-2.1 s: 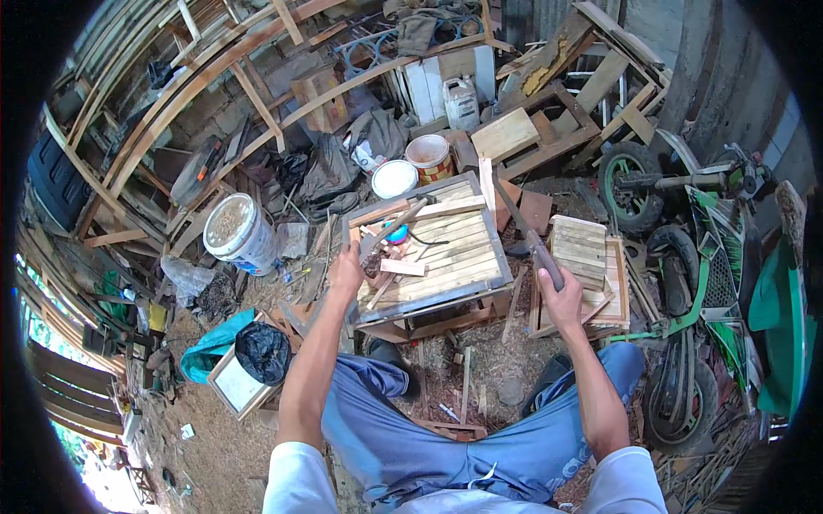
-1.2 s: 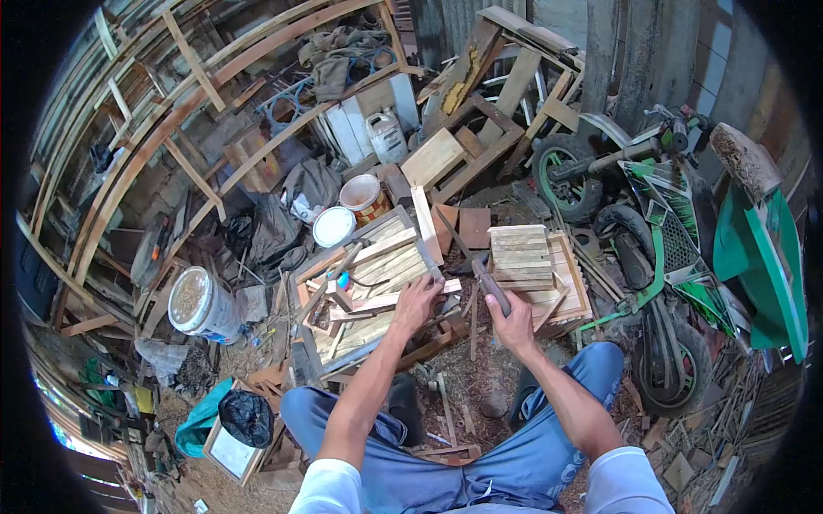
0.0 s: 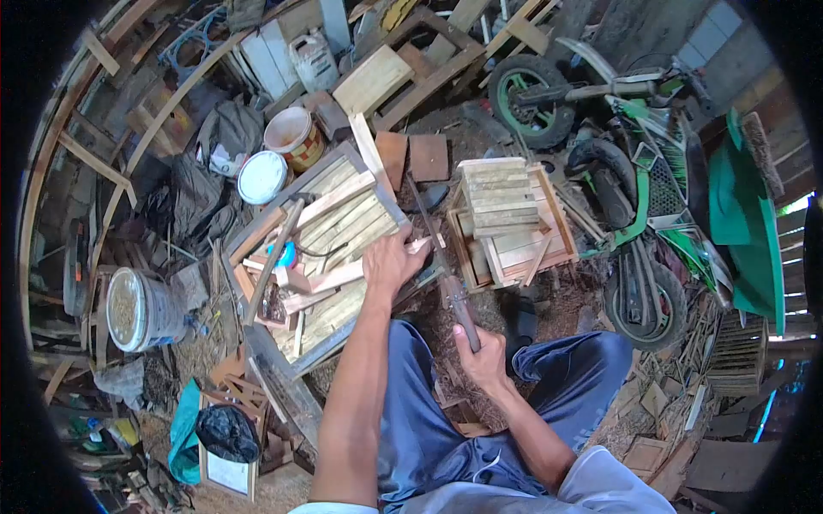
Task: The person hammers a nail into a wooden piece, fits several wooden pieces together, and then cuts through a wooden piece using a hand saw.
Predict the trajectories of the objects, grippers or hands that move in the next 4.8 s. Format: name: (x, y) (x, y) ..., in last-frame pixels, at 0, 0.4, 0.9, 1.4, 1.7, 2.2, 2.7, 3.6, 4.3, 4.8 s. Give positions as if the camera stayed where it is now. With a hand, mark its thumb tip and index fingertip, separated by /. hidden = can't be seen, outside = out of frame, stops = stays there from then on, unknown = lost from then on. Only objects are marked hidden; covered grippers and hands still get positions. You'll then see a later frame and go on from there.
hand saw with wooden handle: (444, 267) (453, 275) (462, 304) (470, 315) (458, 301) (456, 285) (455, 281) (458, 275) (471, 327) (471, 325)
right hand: (456, 328)/(465, 343) (461, 327)/(468, 347) (469, 354)/(480, 380) (480, 365)/(486, 389) (465, 349)/(471, 373) (467, 332)/(474, 355) (462, 330)/(469, 351) (463, 320)/(464, 336) (479, 379)/(476, 386) (476, 374)/(472, 384)

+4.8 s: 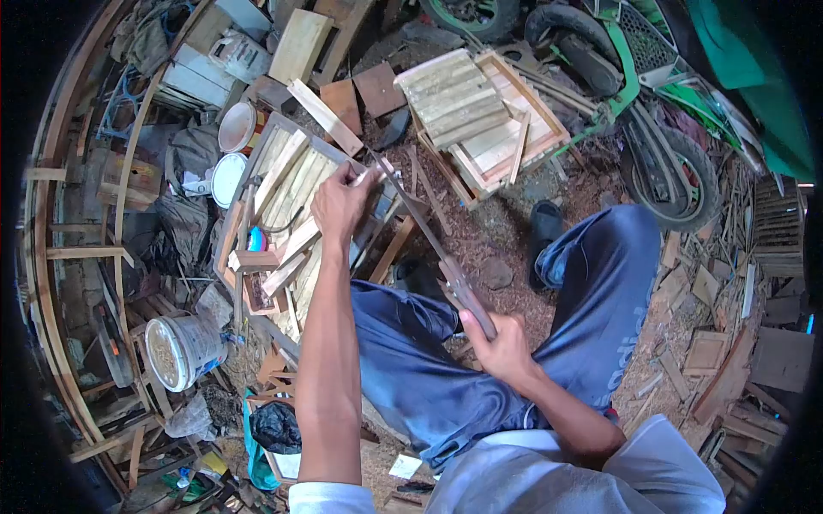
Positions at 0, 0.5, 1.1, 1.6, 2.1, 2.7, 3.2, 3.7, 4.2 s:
hand saw with wooden handle: (438, 251) (437, 249) (416, 220) (424, 226) (430, 243) (390, 179) (390, 180) (388, 168) (386, 169)
right hand: (458, 309)/(463, 320) (462, 318)/(469, 324) (438, 282)/(450, 301) (447, 290)/(459, 303) (453, 308)/(456, 322) (413, 234)/(429, 258) (411, 244)/(426, 260) (411, 227)/(429, 247) (411, 230)/(426, 252)

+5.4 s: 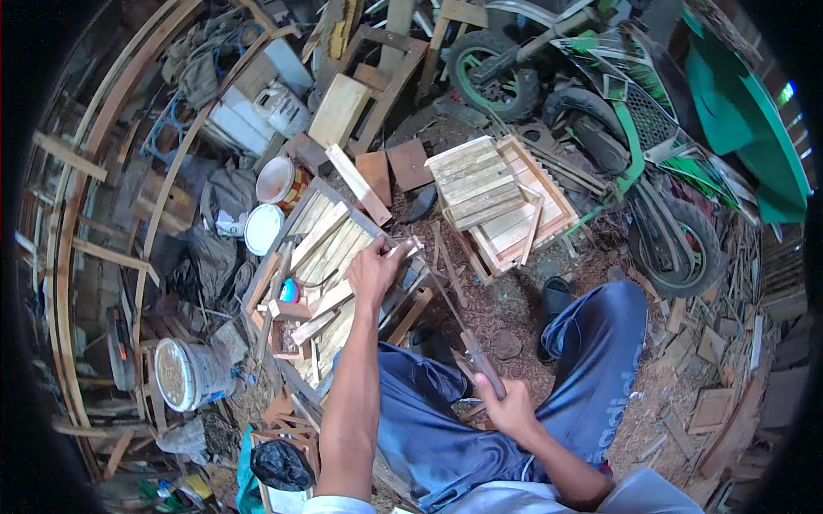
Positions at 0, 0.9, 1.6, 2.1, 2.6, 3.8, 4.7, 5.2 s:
hand saw with wooden handle: (460, 324) (451, 316) (412, 254) (408, 250) (412, 256) (463, 325) (465, 329) (457, 315)
right hand: (473, 369)/(477, 383) (466, 370)/(477, 386) (424, 295)/(442, 317) (420, 287)/(443, 312) (427, 299)/(448, 324) (472, 369)/(485, 391) (478, 378)/(480, 383) (470, 364)/(477, 378)

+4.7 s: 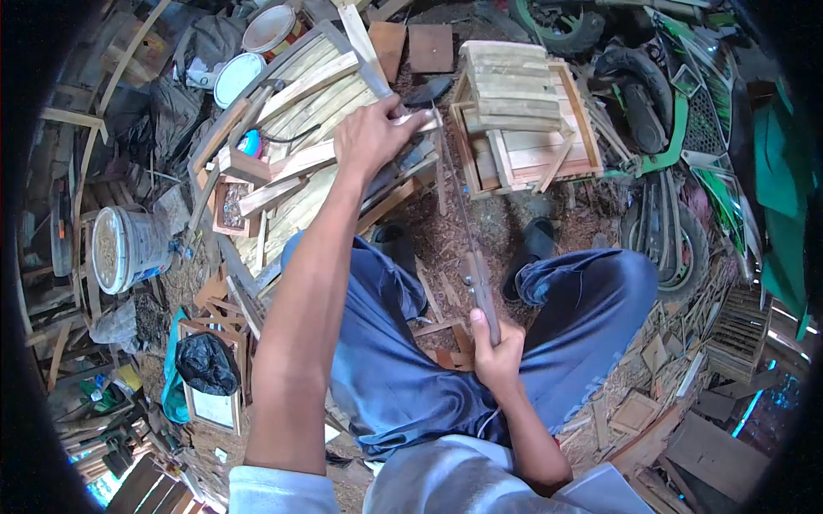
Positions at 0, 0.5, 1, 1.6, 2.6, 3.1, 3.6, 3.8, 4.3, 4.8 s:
hand saw with wooden handle: (471, 244) (466, 224) (457, 201) (440, 131) (451, 180) (458, 219) (459, 245) (449, 177) stops
left hand: (430, 118)/(395, 123) (427, 117)/(395, 123) (431, 119)/(396, 122) (431, 116)/(395, 122) (432, 117)/(392, 126) (431, 117)/(392, 126) (431, 117)/(393, 123) (434, 106)/(397, 116) (428, 125)/(399, 116) (393, 90)/(383, 83)
right hand: (474, 311)/(469, 317) (470, 291)/(467, 310) (463, 269)/(464, 299) (442, 187)/(453, 229) (456, 244)/(459, 277) (461, 290)/(458, 306) (456, 300)/(454, 318) (450, 241)/(452, 271) (458, 260)/(463, 291) (455, 259)/(463, 292)

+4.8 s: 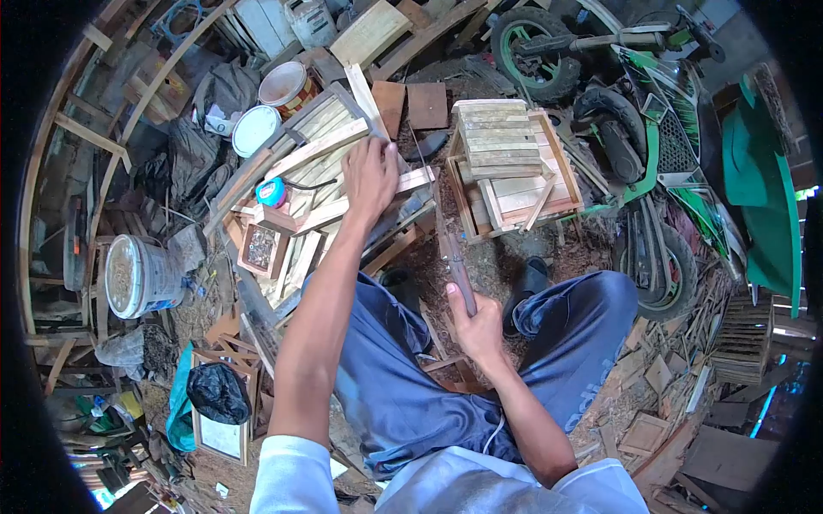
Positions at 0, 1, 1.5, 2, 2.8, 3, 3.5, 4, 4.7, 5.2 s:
hand saw with wooden handle: (441, 221) (432, 188) (449, 234) (458, 252) (454, 248) (432, 191) (429, 174) (431, 177) (456, 261) (449, 234)
right hand: (451, 286)/(459, 315) (439, 235)/(455, 269) (458, 294)/(470, 324) (461, 294)/(467, 323) (457, 306)/(462, 327) (443, 239)/(457, 273) (435, 223)/(449, 259) (440, 229)/(448, 260) (461, 316)/(464, 333) (457, 289)/(461, 312)

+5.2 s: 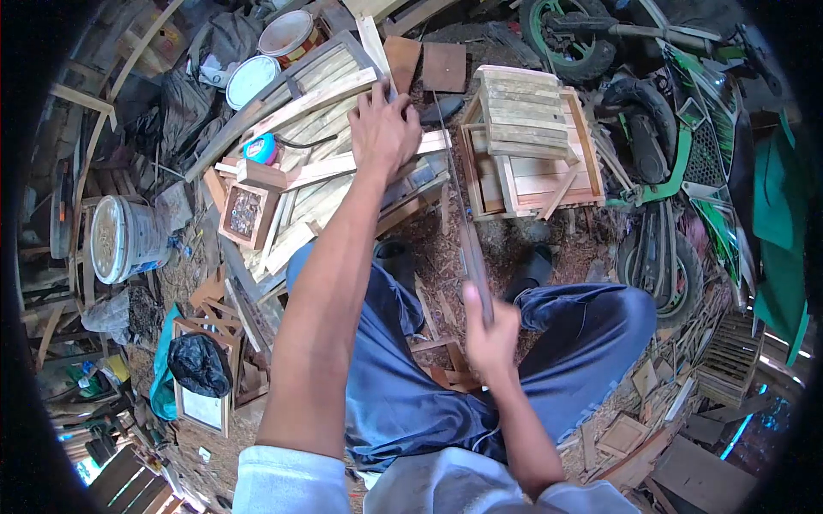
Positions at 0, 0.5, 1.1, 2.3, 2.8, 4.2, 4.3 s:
hand saw with wooden handle: (464, 218) (460, 212) (443, 137) (464, 239) (459, 222) (453, 158) (464, 243)
right hand: (468, 287)/(468, 311) (462, 284)/(464, 315) (446, 192)/(455, 236) (470, 313)/(467, 338) (461, 298)/(459, 308) (456, 215)/(458, 253) (465, 314)/(460, 321)

